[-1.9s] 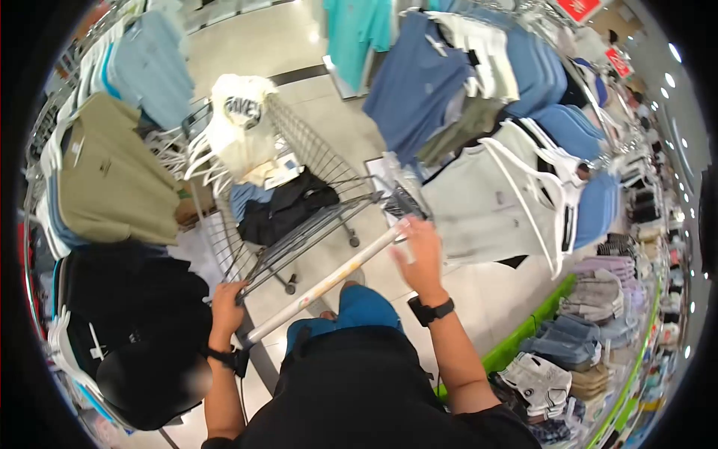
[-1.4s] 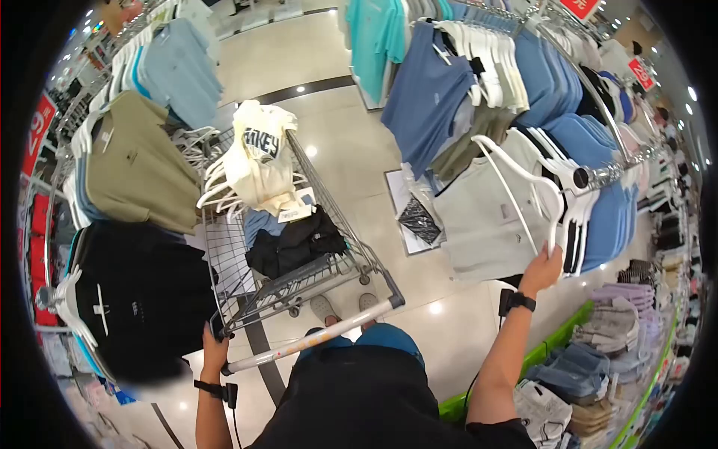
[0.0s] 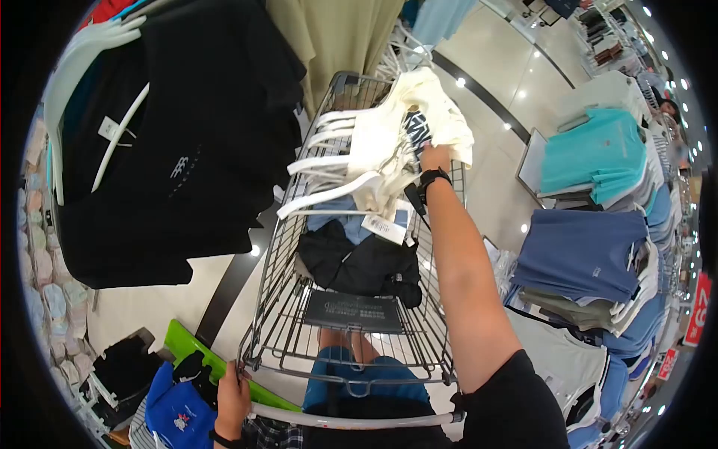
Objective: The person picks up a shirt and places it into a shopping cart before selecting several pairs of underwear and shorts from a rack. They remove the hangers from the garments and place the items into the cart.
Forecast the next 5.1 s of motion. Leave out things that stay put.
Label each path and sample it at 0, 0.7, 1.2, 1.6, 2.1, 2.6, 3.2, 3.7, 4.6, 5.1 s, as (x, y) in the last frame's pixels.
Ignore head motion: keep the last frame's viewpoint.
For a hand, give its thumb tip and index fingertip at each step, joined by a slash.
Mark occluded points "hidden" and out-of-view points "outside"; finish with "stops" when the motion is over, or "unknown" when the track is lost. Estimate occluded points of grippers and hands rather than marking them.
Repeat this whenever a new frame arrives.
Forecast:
wire shopping cart: (359, 258) (363, 250) (365, 277) (363, 339) (329, 381) (296, 431) (253, 444) (202, 414) (106, 321) (84, 260)
cream printed shirt: (413, 132) (549, 75) (354, 277) (226, 222) stops
left hand: (241, 379)/(241, 368) (238, 367)/(239, 357) (249, 383)/(245, 375) (274, 431)/(272, 426) outside outside outside outside (146, 407)/(147, 407) (102, 348)/(104, 349)

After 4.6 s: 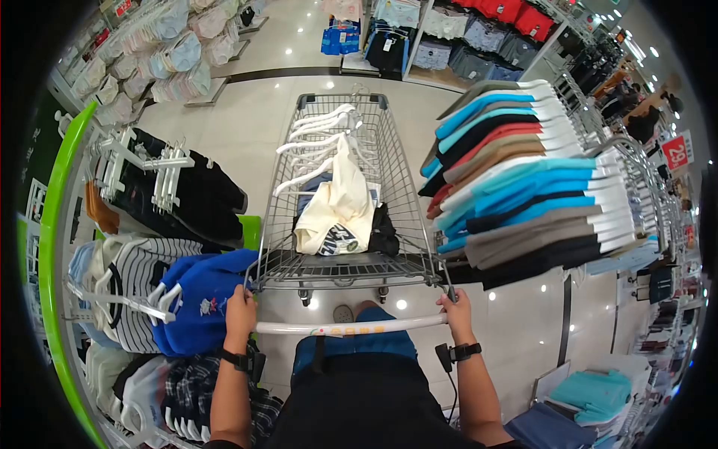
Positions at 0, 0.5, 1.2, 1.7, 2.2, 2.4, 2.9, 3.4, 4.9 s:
wire shopping cart: (346, 208) (352, 147) (373, 99) (383, 86) (414, 84) (425, 83) (454, 83) (471, 85) (492, 94)
left hand: (247, 297)/(248, 298) (265, 191)/(265, 194) (313, 94)/(308, 99) (319, 62)/(314, 64) (357, 48)/(354, 49) (375, 39)/(377, 39) (409, 36)/(412, 38) (440, 37)/(440, 39) (448, 23)/(445, 24)
right hand: (443, 295)/(446, 295) (444, 212)/(446, 213) (453, 131)/(460, 133) (435, 116)/(442, 117) (444, 114)/(451, 113) (450, 107)/(454, 108) (466, 93)/(468, 96) (478, 91)/(479, 94) (505, 90)/(512, 93)

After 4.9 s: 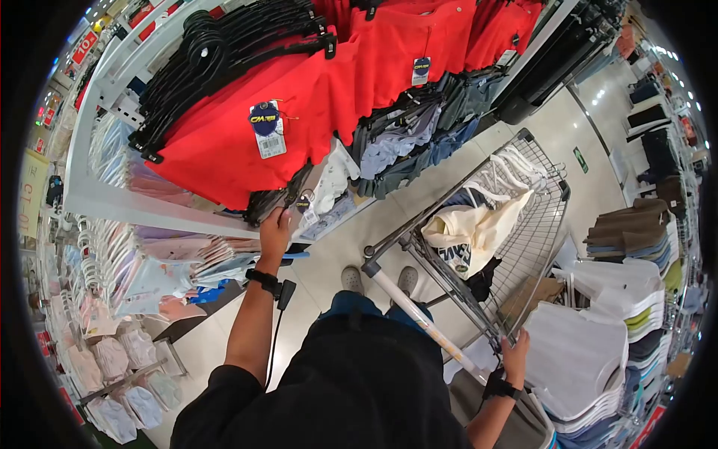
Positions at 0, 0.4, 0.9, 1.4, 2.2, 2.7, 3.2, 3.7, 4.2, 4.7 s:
wire shopping cart: (482, 236) (489, 219) stops
white patterned underwear: (325, 185) (401, 201) (441, 242) (494, 198) (515, 209) (501, 206) (509, 194) (525, 241) (483, 282) (477, 296)
black clip hanger: (297, 189) (392, 235) (449, 279) (550, 185) hidden hidden hidden (484, 248) (440, 306) (431, 294)
left hand: (288, 211)/(287, 212) (351, 259)/(349, 252) (405, 286)/(406, 275) (278, 218)/(273, 209) (287, 234)/(286, 227) (314, 381)/(313, 384) (337, 332)/(336, 330) (467, 274)/(471, 221) (438, 303)/(451, 290) (369, 348)/(386, 298)
right hand: (503, 340)/(522, 327) (483, 275)/(503, 242) (494, 284)/(497, 272) (572, 260)/(583, 253) (509, 258)/(507, 255) (482, 222)/(489, 224) (513, 203)/(508, 201) (557, 239)/(530, 221) (495, 268)/(538, 215) (524, 255)/(517, 253)

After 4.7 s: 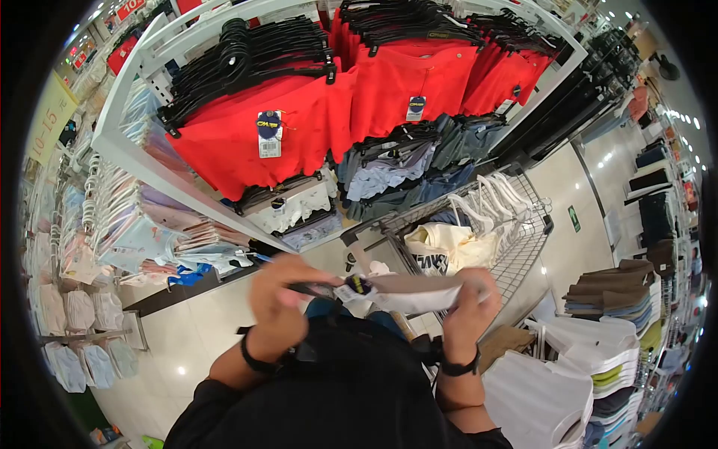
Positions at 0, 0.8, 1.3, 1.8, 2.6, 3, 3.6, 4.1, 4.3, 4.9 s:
white patterned underwear: (398, 292) (387, 294) (389, 282) (375, 303) (404, 304) (408, 308) (411, 311) (410, 320) (410, 323) (468, 316)
black clip hanger: (365, 287) (302, 280) (396, 214) (435, 235) (265, 212) (265, 202) (295, 210) (442, 182) (492, 199) (522, 204)
left hand: (295, 302)/(324, 278) (233, 224)/(267, 198) (374, 326)/(366, 323) (351, 295)/(355, 305) (245, 236)/(246, 235) (244, 226)/(244, 224) (260, 238)/(262, 234) (418, 231)/(416, 207) (442, 252)/(443, 229) (367, 272)/(369, 264)
right hand: (464, 278)/(459, 276) (351, 333)/(363, 324) (372, 296)/(382, 299) (371, 305)/(379, 300) (455, 291)/(447, 301) (465, 295)/(457, 304) (469, 295)/(462, 303) (475, 324)/(467, 328) (478, 334)/(470, 339) (597, 318)/(578, 322)

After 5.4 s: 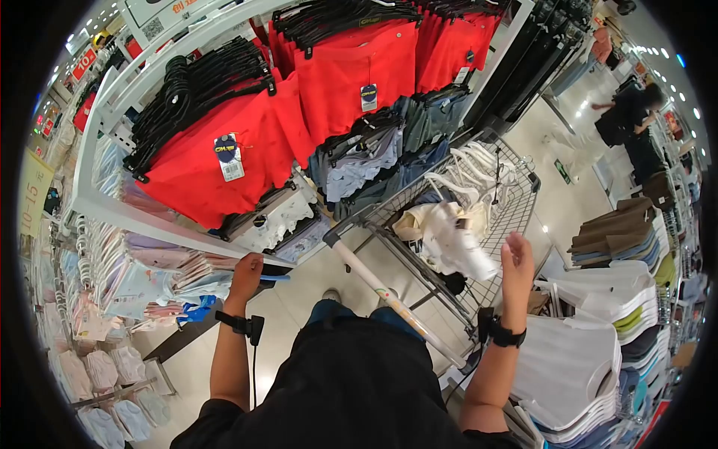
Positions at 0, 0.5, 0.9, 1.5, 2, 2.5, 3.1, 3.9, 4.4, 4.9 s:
wire shopping cart: (449, 230) (448, 239) (450, 236) (461, 221) (484, 200) stops
white patterned underwear: (454, 241) (476, 223) stops
lavender patterned underwear: (361, 168) (361, 168) (361, 168) (366, 166) (369, 161) (417, 175) (427, 197) (425, 196) (421, 203) (511, 146)
black clip hanger: hidden hidden hidden (359, 147) (368, 138) (431, 133) (472, 142) (501, 150) (541, 154) (575, 195)
left hand: (261, 259)/(262, 257) (291, 238)/(292, 236) (316, 195)/(312, 191) (337, 174)/(329, 172) (338, 162)/(336, 158) (371, 146)/(376, 141) (416, 129)/(410, 139) (490, 181)/(485, 165) (493, 178)/(494, 175) (587, 92)/(585, 92)
right hand: (505, 246)/(511, 233) (482, 329)/(496, 324) (473, 342)/(478, 331) (510, 314)/(509, 301) (530, 281)/(537, 271) (486, 154)/(497, 136) (520, 174)/(509, 179) (496, 171)/(497, 155) (548, 169)/(545, 170) (575, 214)/(579, 214)

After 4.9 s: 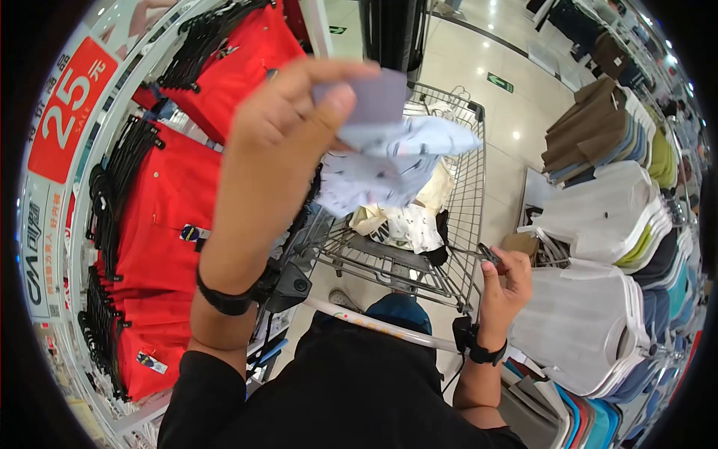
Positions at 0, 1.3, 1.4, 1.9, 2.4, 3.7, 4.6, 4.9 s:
lavender patterned underwear: (381, 152) (400, 187) stops
black clip hanger: (466, 251) (406, 184) hidden hidden hidden hidden hidden hidden
gray-blue underwear: hidden (299, 155) (299, 155) (299, 155) (299, 155) (285, 167) (380, 281) (375, 271)
black clip hanger: hidden hidden hidden hidden hidden (270, 159) (378, 254) (377, 259)
left hand: (353, 85)/(370, 71) (245, 334)/(248, 334) (249, 339)/(253, 340) (216, 338)/(219, 335) (212, 342)/(216, 341) (308, 399)/(315, 398) (304, 259)/(310, 258) (306, 265)/(310, 262)
right hand: (484, 260)/(495, 251) (405, 253)/(415, 237) (401, 257)/(412, 240) (376, 268)/(377, 257) (385, 266)/(377, 259) (288, 137)/(288, 135) (460, 265)/(457, 251) (455, 255)/(456, 259)

